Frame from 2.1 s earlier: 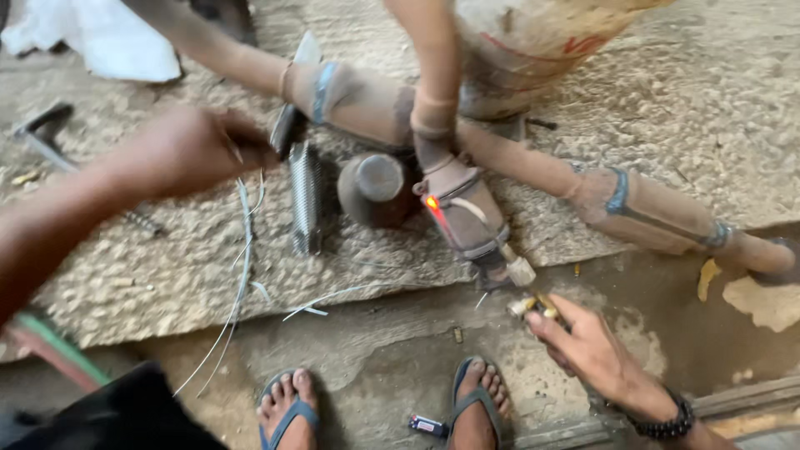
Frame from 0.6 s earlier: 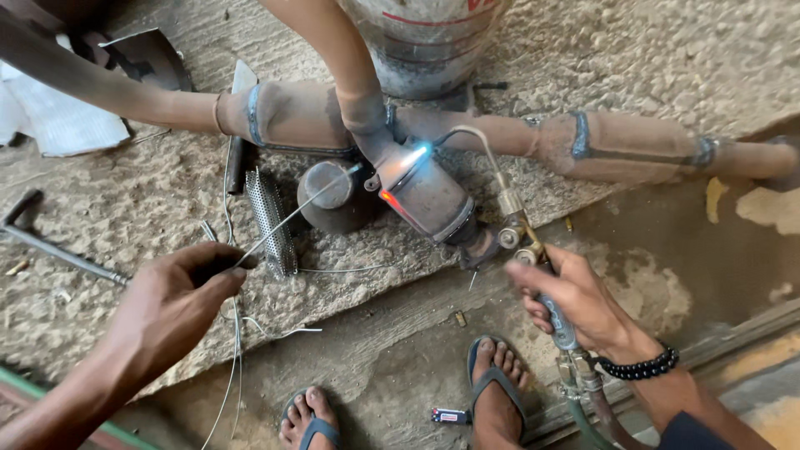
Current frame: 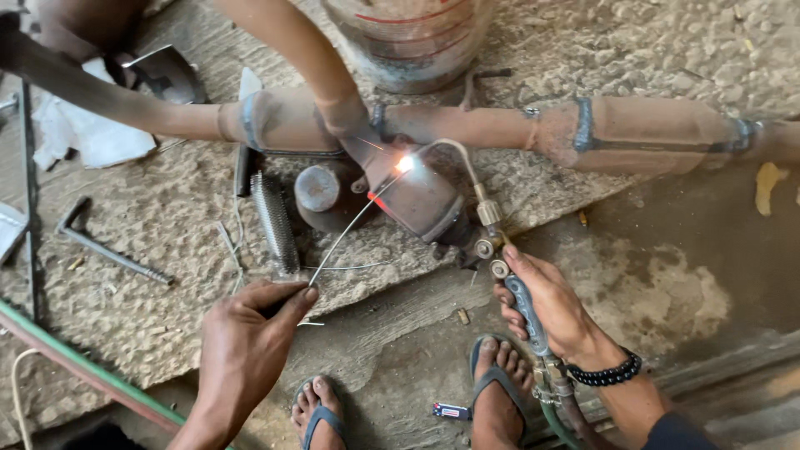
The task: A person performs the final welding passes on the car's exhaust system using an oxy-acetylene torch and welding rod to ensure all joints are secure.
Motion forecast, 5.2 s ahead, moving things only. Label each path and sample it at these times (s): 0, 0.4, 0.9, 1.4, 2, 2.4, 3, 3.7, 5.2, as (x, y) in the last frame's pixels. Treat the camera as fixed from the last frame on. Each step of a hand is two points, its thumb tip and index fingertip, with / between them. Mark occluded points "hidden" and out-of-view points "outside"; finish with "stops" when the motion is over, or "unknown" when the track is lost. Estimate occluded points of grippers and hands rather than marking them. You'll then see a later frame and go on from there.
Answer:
thin metal welding rod: (345, 230) (341, 212) (347, 214) (348, 213) stops
left hand: (314, 301)/(314, 296) (305, 279)/(306, 277) stops
right hand: (509, 256)/(506, 287) (511, 252)/(511, 285) (509, 253)/(510, 283) (507, 248)/(506, 287) (493, 255)/(500, 289) (496, 252)/(502, 288) (495, 254)/(482, 278) (496, 253)/(479, 275) (511, 267)/(493, 294)

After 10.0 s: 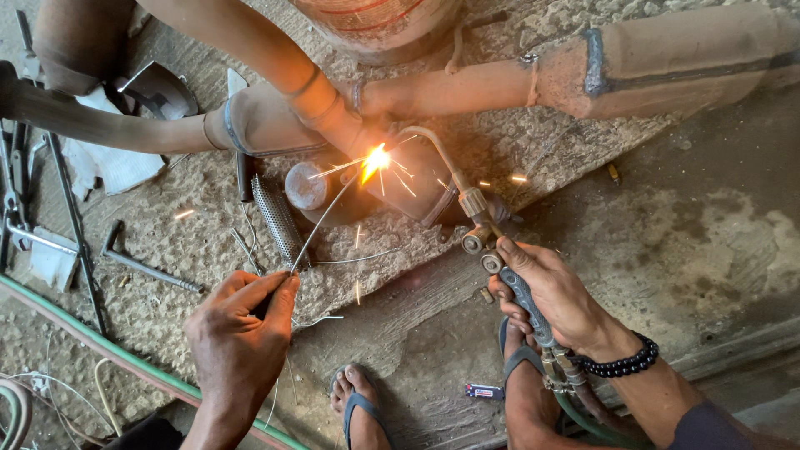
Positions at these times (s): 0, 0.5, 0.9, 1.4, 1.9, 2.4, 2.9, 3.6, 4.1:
right hand: (503, 248)/(506, 277) (503, 248)/(505, 275) (501, 249)/(503, 279) (498, 252)/(499, 279) (497, 253)/(487, 276) (496, 253)/(493, 285) (494, 255)/(489, 284) (494, 256)/(491, 285) (493, 257)/(483, 283)

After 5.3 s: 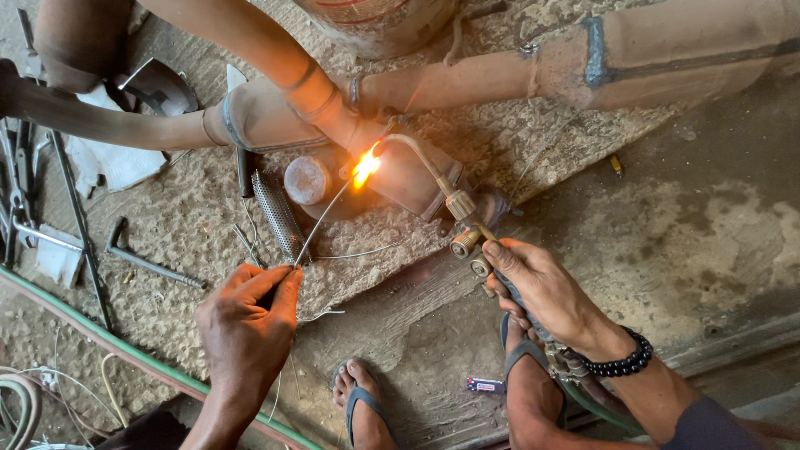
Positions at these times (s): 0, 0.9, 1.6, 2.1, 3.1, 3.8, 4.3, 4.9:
right hand: (490, 249)/(494, 281) (490, 253)/(493, 282) (487, 253)/(488, 281) (488, 253)/(488, 284) (487, 253)/(489, 283) (485, 256)/(483, 285) stops

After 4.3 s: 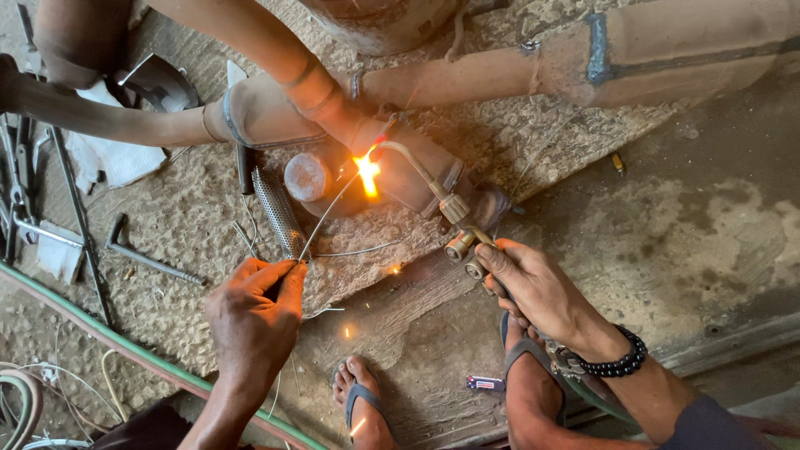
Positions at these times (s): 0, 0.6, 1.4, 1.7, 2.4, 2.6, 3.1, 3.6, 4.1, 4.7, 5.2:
oxy-acetylene welding torch: (468, 239) (465, 239) (482, 234) (475, 248) (477, 250) (480, 247) (476, 250) (469, 252) (467, 252) (462, 258) (463, 257)
thin metal welding rod: (325, 214) (324, 214) (325, 224) (311, 242) (328, 245) (332, 243) (327, 245) (318, 245) (320, 243) (318, 248) (317, 250)
left hand: (302, 276)/(304, 278) (301, 276)/(303, 281) (311, 289)/(307, 278) (293, 317)/(300, 305) (319, 304)/(319, 289) (321, 301)/(320, 290) (322, 298)/(321, 293) (311, 298)/(311, 293) stops
right hand: (486, 255)/(476, 277) (484, 254)/(477, 282) (504, 252)/(478, 271) (491, 266)/(485, 287) (489, 268)/(489, 285) (492, 265)/(491, 277) (486, 267)/(487, 279) (479, 268)/(483, 284) (476, 269)/(480, 284) (471, 273)/(474, 289) (471, 272)/(475, 290)

